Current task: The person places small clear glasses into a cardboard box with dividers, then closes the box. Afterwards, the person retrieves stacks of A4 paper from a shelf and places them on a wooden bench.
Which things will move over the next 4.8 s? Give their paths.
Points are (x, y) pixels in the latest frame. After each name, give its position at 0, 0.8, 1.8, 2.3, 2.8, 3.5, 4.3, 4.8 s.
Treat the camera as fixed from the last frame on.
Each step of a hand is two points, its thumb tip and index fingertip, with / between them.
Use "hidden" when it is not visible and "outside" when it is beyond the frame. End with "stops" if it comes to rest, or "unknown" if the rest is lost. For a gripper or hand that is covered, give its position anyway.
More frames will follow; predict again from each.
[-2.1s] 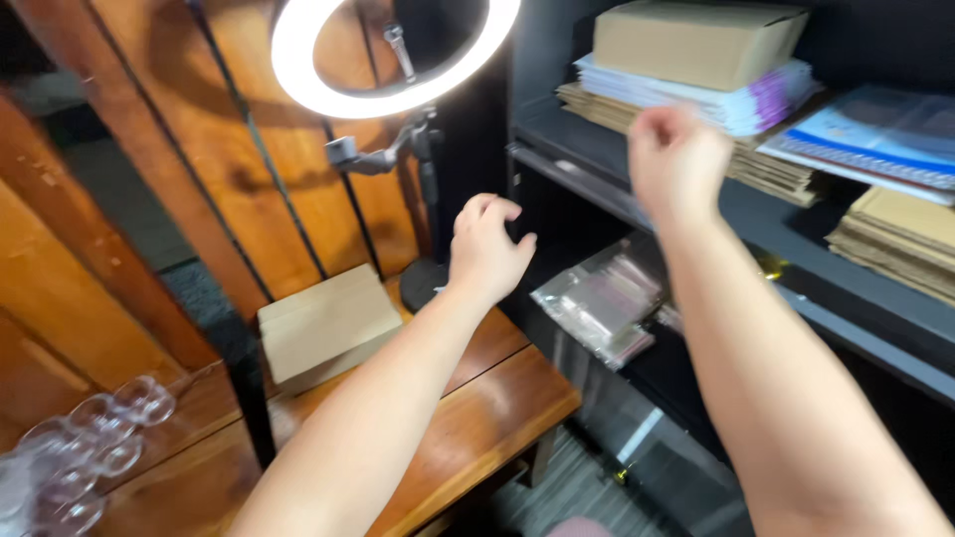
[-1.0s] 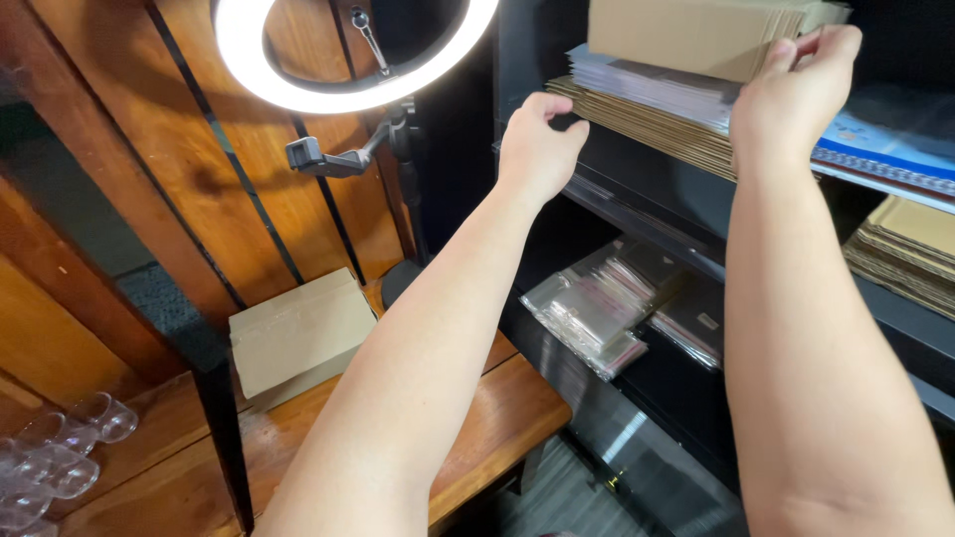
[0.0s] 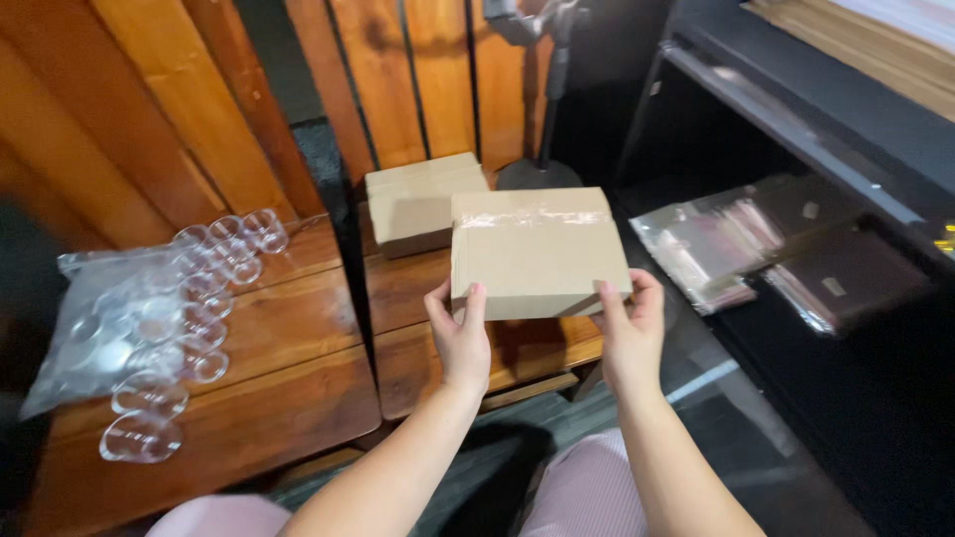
cardboard box with dividers: (537, 251) (480, 286) (481, 302) (482, 296) (487, 287) stops
left hand: (484, 285)/(458, 282) (449, 332)/(413, 313) (454, 374)/(443, 369) (438, 353)/(442, 355) (435, 270)/(444, 238) (440, 266)/(440, 246) (432, 241)/(434, 225) (402, 198)/(402, 206)
right hand: (612, 282)/(627, 276) (547, 312)/(560, 297) (550, 363)/(556, 349) (558, 346)/(569, 330) (468, 340)/(465, 283) (470, 336)/(475, 286) (467, 348)/(475, 284) (470, 352)/(477, 287)

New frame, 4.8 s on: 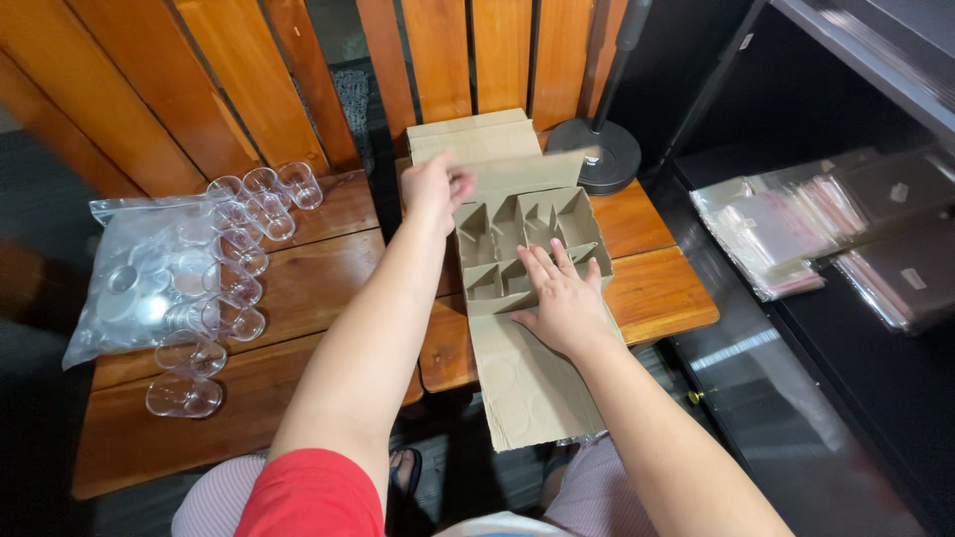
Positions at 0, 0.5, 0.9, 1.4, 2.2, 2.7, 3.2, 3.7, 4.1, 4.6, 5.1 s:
cardboard box with dividers: (530, 246) (535, 245) (532, 242) (541, 255) (549, 262) stops
small clear glass: (184, 397) (184, 397) (184, 397) (184, 397) (184, 397) (192, 397) (241, 369) (466, 221) (489, 206) (487, 219) (490, 223)
left hand: (447, 152)/(445, 161) (504, 198)/(494, 167) (507, 193)/(495, 172) (501, 229)/(500, 214) (294, 350)/(292, 349) (211, 415)/(168, 385) (269, 384)/(223, 359) (481, 241)/(451, 205) (498, 225)/(481, 193) (497, 239)/(480, 220) (487, 244)/(465, 207)
right hand: (512, 320)/(523, 252) (516, 313)/(524, 256) (519, 310)/(521, 261) (531, 325)/(529, 265) (358, 342)/(349, 322) (197, 427)/(200, 382) (252, 394)/(260, 354) (487, 226)/(493, 207) (511, 208)/(518, 184) (498, 225)/(508, 198) (499, 235)/(509, 202)

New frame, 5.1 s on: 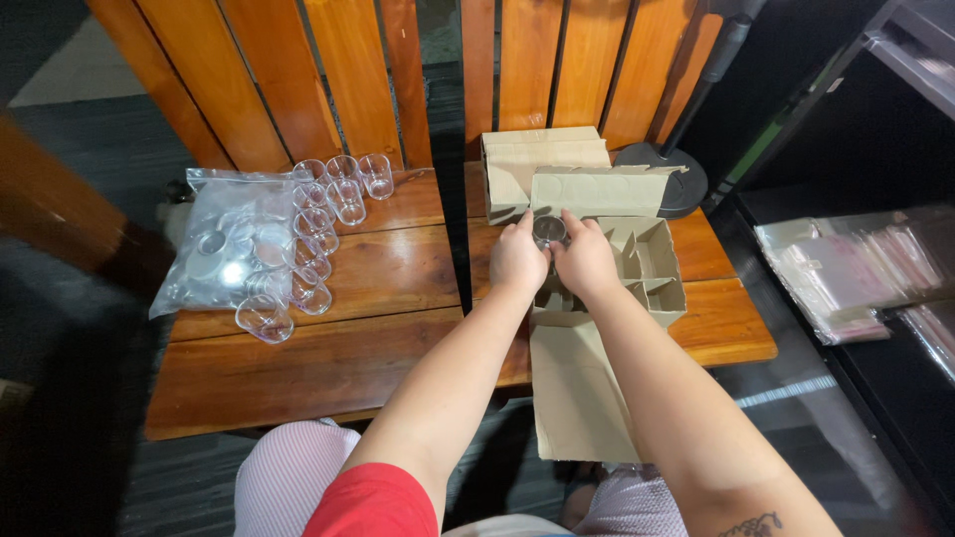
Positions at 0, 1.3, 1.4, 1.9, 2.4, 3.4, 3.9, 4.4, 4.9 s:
small clear glass: (264, 319) (264, 319) (264, 319) (273, 337) (379, 289) (611, 215) (601, 216) (582, 226) (586, 237)
left hand: (545, 252)/(527, 215) (254, 321)/(231, 316) (229, 328)/(215, 324) (261, 330)/(249, 323) (405, 304)/(357, 282) (574, 255)/(567, 231) (576, 256)/(566, 229) (576, 258)/(566, 230) (579, 255)/(569, 218)
right hand: (554, 246)/(567, 215) (336, 324)/(336, 308) (299, 346)/(301, 323) (269, 369)/(281, 329) (404, 311)/(404, 273) (589, 230)/(611, 199) (592, 235)/(593, 197) (580, 248)/(583, 220) (601, 240)/(608, 211)

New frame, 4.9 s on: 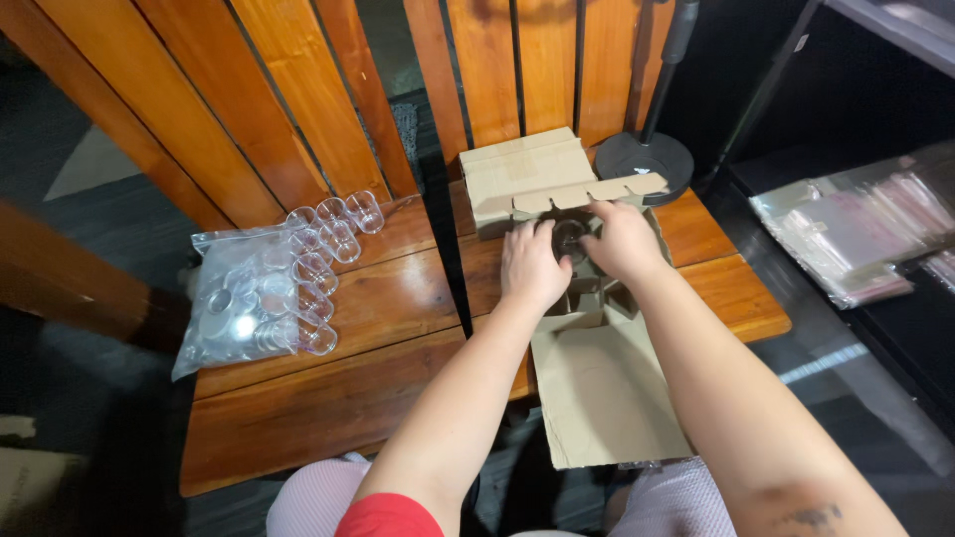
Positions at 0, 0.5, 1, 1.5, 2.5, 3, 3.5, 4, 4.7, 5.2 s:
cardboard box with dividers: (594, 268) (598, 275) (600, 276) (600, 276) (597, 275) (601, 274) (601, 275) (604, 280) stops
small clear glass: hidden hidden hidden hidden (533, 248) hidden hidden hidden (540, 268) (540, 268)
small clear glass: (569, 239) (577, 237) (577, 237) (577, 237) (566, 244) (568, 246) (571, 250) (575, 258) stops
left hand: (565, 258)/(550, 223) (564, 237)/(567, 236) (558, 242)/(563, 238) (554, 249)/(556, 230) (537, 256)/(516, 232) (564, 258)/(562, 242) (575, 278)/(564, 253) (571, 278)/(563, 248) (412, 301)/(409, 296) (304, 361)/(272, 341)
right hand: (586, 239)/(589, 209) (590, 259)/(599, 248) (586, 263)/(592, 251) (586, 268)/(596, 245) (563, 264)/(562, 229) (609, 247)/(604, 233) (595, 267)/(593, 246) (595, 274)/(594, 253) (477, 290)/(479, 279) (322, 359)/(325, 323)

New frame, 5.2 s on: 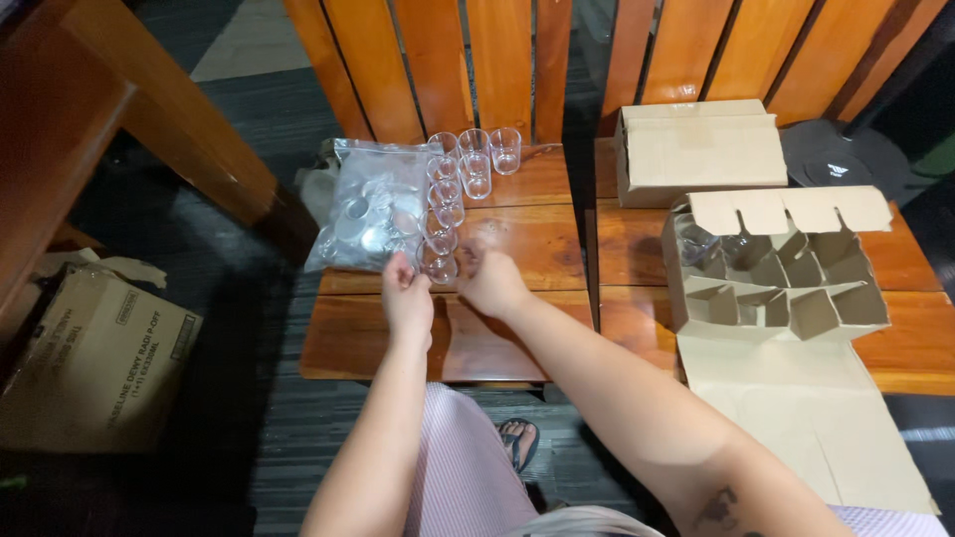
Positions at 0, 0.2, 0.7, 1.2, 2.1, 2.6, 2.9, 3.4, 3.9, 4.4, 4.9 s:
small clear glass: (440, 267) (435, 260) (488, 247) (793, 227) (826, 221) (807, 223) (791, 227) (790, 230) (811, 238) (806, 237) (801, 235)
left hand: (428, 281)/(400, 255) (434, 281)/(410, 254) (494, 285)/(474, 245) (715, 253)/(721, 207) (726, 158)/(699, 150) (805, 254)/(785, 194) (787, 255)/(774, 211) (796, 249)/(788, 205) (769, 263)/(753, 225) (561, 249)/(552, 240) (432, 241)/(406, 224)
right hand: (448, 284)/(455, 249) (431, 281)/(441, 247) (472, 269)/(493, 230) (765, 241)/(820, 201) (802, 228)/(852, 200) (790, 234)/(829, 198) (775, 252)/(795, 205) (772, 250)/(795, 211) (799, 260)/(832, 225) (699, 268)/(703, 240) (484, 251)/(481, 222)

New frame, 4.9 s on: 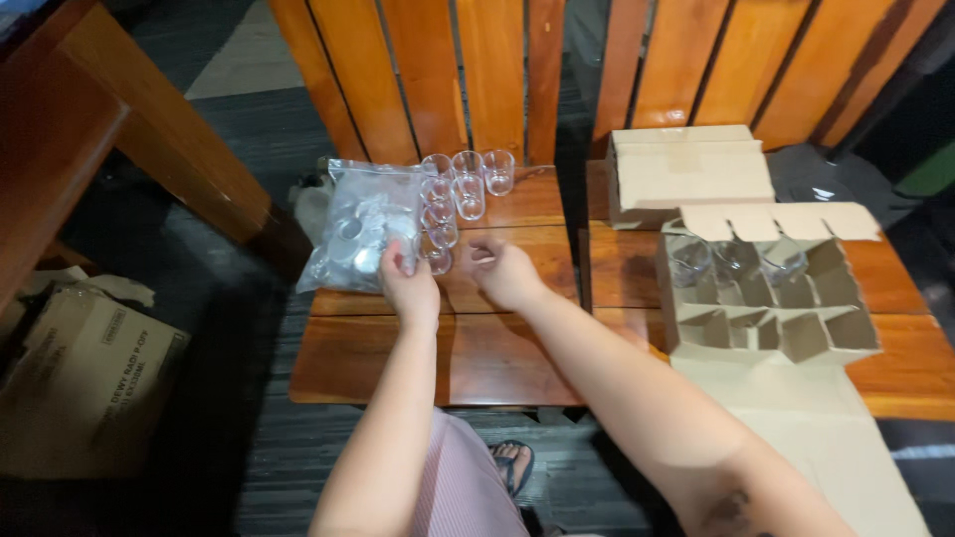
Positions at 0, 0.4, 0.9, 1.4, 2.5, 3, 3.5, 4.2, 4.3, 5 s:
small clear glass: (436, 257) (437, 255) (503, 244) (754, 253) (836, 256) (826, 258) (824, 262) (822, 252) (818, 256) (815, 257)
left hand: (422, 262)/(396, 245) (442, 262)/(415, 245) (524, 255)/(489, 226) (788, 253)/(739, 232) (835, 324)/(812, 280) (835, 324)/(813, 279) (827, 326)/(810, 279) (834, 327)/(799, 273) (836, 329)/(801, 275) (826, 318)/(802, 270)
right hand: (474, 272)/(471, 244) (432, 265)/(441, 245) (512, 263)/(518, 238) (763, 278)/(792, 241) (826, 273)/(858, 232) (832, 271)/(873, 221) (807, 275)/(843, 242) (800, 276)/(818, 240) (800, 278)/(811, 242) (828, 285)/(823, 272)

